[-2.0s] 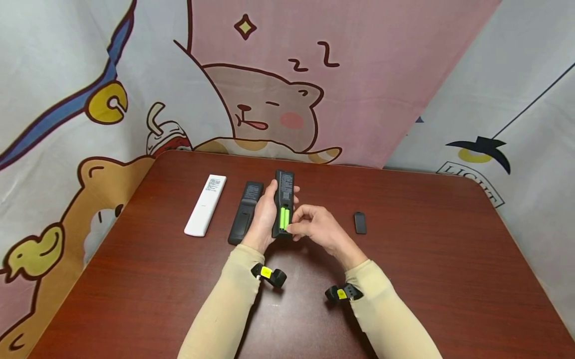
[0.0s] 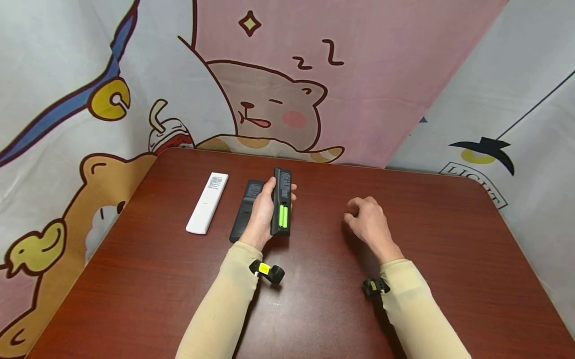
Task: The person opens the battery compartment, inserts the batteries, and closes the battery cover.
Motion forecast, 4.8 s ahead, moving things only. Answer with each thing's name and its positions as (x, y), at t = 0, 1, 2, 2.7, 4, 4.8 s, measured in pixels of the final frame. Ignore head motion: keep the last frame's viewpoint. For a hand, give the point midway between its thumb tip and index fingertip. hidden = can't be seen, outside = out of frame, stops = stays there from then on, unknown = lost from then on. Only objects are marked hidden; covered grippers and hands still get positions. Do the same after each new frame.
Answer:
black battery cover: hidden (361, 217) (351, 211) (332, 210) (307, 212) (297, 213)
right hand: (355, 211) (364, 215) (355, 208) (338, 201) (312, 203) (301, 206)

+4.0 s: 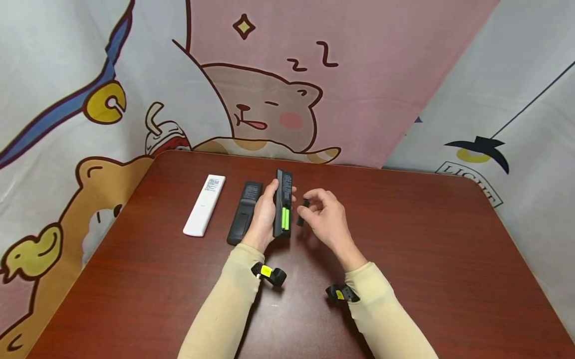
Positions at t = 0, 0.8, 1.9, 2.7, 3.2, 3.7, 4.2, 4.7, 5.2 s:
black remote control: (283, 202) (283, 203) (282, 203) (280, 203) (281, 204) (281, 203) (286, 201) (300, 201) (321, 202)
black battery cover: (303, 212) (293, 214) (287, 215) (285, 216) (285, 217) (286, 216) hidden hidden hidden
right hand: (308, 204) (297, 207) (291, 209) (290, 211) (290, 212) (291, 214) (296, 215) (310, 214) (333, 213)

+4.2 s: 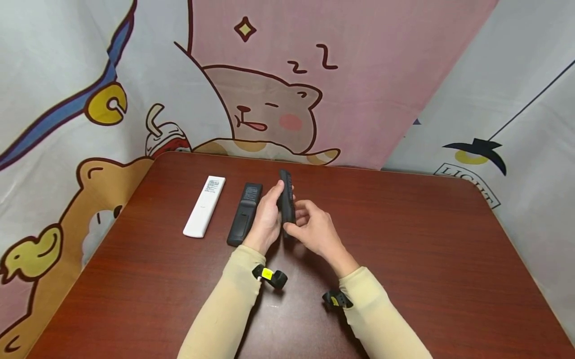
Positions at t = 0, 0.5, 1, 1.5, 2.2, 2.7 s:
black remote control: (287, 201) (300, 202) (320, 203) (340, 206) (364, 209) (372, 212)
left hand: (293, 184) (298, 187) (292, 187) (282, 186) (270, 185) (255, 187)
right hand: (296, 215) (309, 215) (332, 214) (354, 214) (377, 217) (385, 221)

